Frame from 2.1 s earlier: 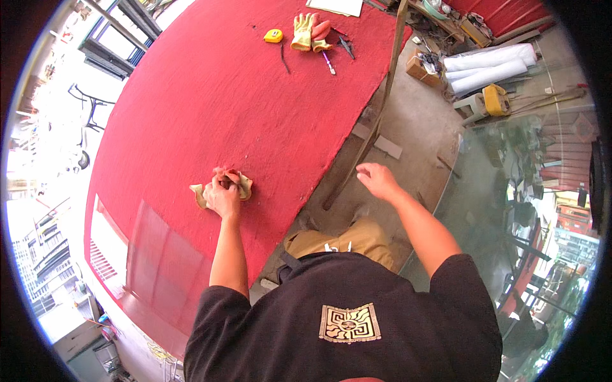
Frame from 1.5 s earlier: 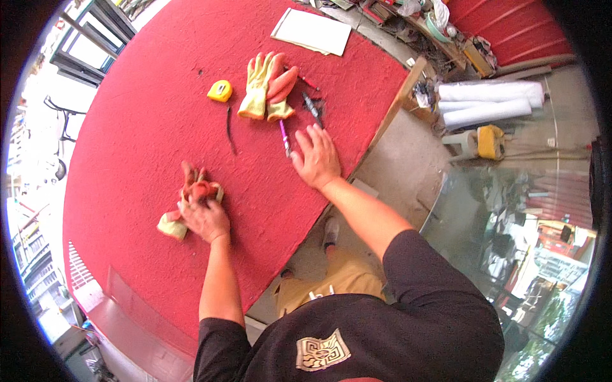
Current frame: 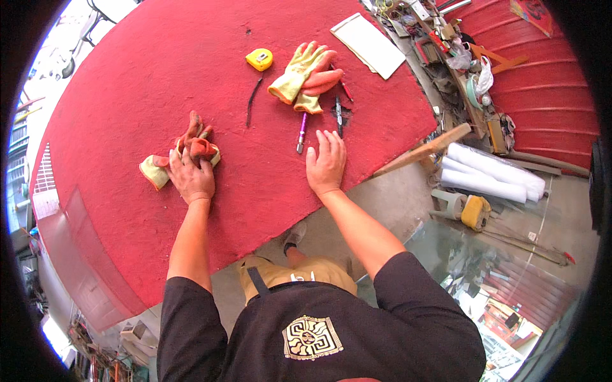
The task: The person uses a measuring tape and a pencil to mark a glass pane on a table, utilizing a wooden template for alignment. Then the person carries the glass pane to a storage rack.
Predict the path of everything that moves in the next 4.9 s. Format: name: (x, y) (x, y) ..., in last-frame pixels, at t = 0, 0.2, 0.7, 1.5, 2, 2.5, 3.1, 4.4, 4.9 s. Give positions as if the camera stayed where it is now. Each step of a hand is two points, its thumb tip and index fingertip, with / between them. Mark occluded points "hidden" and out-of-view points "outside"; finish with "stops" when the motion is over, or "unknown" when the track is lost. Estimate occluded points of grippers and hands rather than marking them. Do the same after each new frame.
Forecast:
yellow tape measure: (259, 59) (259, 59) (224, 89) (305, 124) (281, 161) (277, 161) (280, 161) (280, 169) (280, 169)
purple pen-shaped glass cutter: (302, 132) (302, 132) (302, 132) (300, 120) (255, 167) stops
right hand: (312, 149)/(321, 132) (271, 102)/(277, 79) (223, 96)/(226, 81) (296, 125)/(311, 118) (270, 170)/(272, 162) (268, 170)/(269, 162) (268, 169)/(270, 162) (369, 202)/(371, 200) (366, 106)/(368, 97)

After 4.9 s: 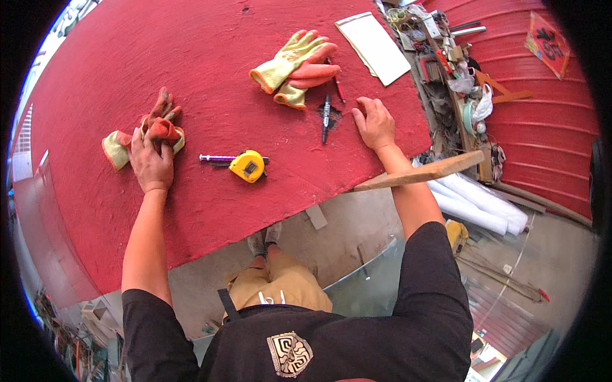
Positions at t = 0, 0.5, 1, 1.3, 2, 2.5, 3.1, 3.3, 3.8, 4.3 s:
red pen: (338, 86) (338, 86) (338, 86) (335, 80) (389, 30) (391, 39) (386, 39) (391, 38) (398, 106) (354, 110)
left hand: (163, 141)/(149, 126) (158, 140)/(140, 120) (281, 125)/(266, 108) stops
right hand: (358, 109)/(362, 100) (358, 108)/(361, 100) (352, 103)/(349, 93) (339, 85)/(330, 82) (382, 28)/(379, 29) (372, 39)/(369, 38) (368, 41)/(368, 39) (373, 37)/(372, 35) (389, 100)/(382, 88) (361, 111)/(350, 94)

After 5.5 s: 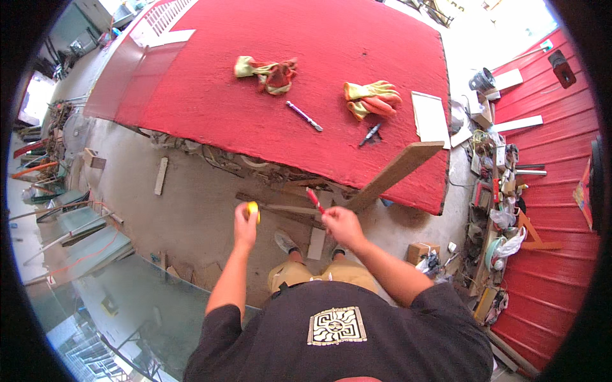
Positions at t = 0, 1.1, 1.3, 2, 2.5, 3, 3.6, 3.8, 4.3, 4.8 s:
yellow tape measure: (252, 210) hidden hidden (184, 278) (133, 241) (152, 226) (177, 242) (178, 245) (190, 271) (176, 247)
purple pen-shaped glass cutter: (304, 116) (309, 119) (305, 117) (250, 150) (212, 176) hidden hidden hidden hidden hidden
red pen: (316, 202) (269, 94) stops
large braced wooden set square: (381, 183) (381, 183) (381, 183) (381, 183) (381, 183) (381, 183) (381, 183) (381, 183) (350, 197) (154, 176)
left hand: (255, 212)/(248, 204) (213, 302)/(215, 305) (201, 292)/(202, 296) (189, 274)/(193, 282) (135, 237)/(135, 238) (155, 225)/(153, 221) (183, 245)/(180, 236) (184, 250)/(181, 240) (193, 269)/(191, 261) (180, 252)/(180, 244)
right hand: (324, 217)/(325, 217) (314, 129)/(322, 128) (311, 128)/(318, 126) (273, 128)/(279, 123) (218, 183)/(220, 177) (349, 208)/(356, 214) (443, 202)/(441, 200) (421, 185)/(419, 183) (395, 177)/(391, 174) (192, 163)/(203, 158)

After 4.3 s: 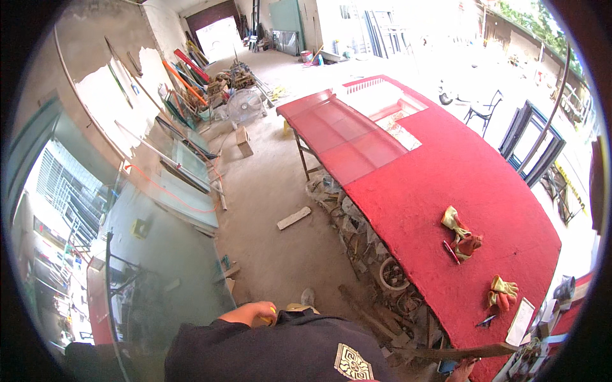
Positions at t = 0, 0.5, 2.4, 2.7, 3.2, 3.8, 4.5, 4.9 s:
yellow tape measure: (269, 317) (280, 295) (230, 175) (250, 166) (271, 167) (285, 176) (299, 176) (292, 183)
purple pen-shaped glass cutter: hidden hidden (456, 54) (419, 153) (391, 218) (392, 219) (394, 228) (380, 210)
large braced wooden set square: (449, 353) (424, 292) (343, 149) (351, 139) (355, 143) (364, 147) (371, 141) (368, 137)
left hand: (274, 319)/(274, 310) (282, 302)/(284, 295) (234, 160)/(245, 169) (256, 153)/(262, 161) (278, 156)/(281, 162) (296, 167)/(295, 177) (313, 169)/(302, 180) (300, 172)/(302, 180)
right hand: (479, 353)/(476, 349) (415, 287)/(422, 288) (444, 59)/(445, 68) (416, 143)/(412, 151) (379, 217)/(384, 224) (380, 219)/(384, 225) (382, 227)/(387, 233) (378, 211)/(381, 209)

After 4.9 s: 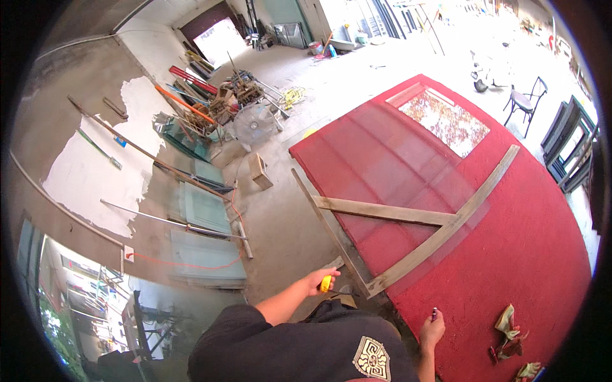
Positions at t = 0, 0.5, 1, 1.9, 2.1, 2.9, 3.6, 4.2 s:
yellow tape measure: (326, 284) (374, 285) (395, 290) (429, 302) (456, 326) (430, 250) (413, 226) (456, 291)
purple pen-shaped glass cutter: (434, 314) (401, 276) (412, 277) (426, 297) (457, 320) (428, 244) (411, 221) (455, 287)
left hand: (336, 268)/(339, 276) (386, 267)/(393, 265) (400, 269)/(409, 269) (365, 223)/(361, 218) (308, 161)/(306, 161) (347, 243)/(342, 249) (344, 249)/(341, 254) (333, 242)/(334, 245)
right hand: (432, 316)/(435, 312) (398, 277)/(394, 274) (402, 280)/(397, 279) (422, 301)/(427, 307) (449, 321)/(455, 330) (425, 244)/(436, 255) (408, 222)/(420, 231) (452, 286)/(459, 295)

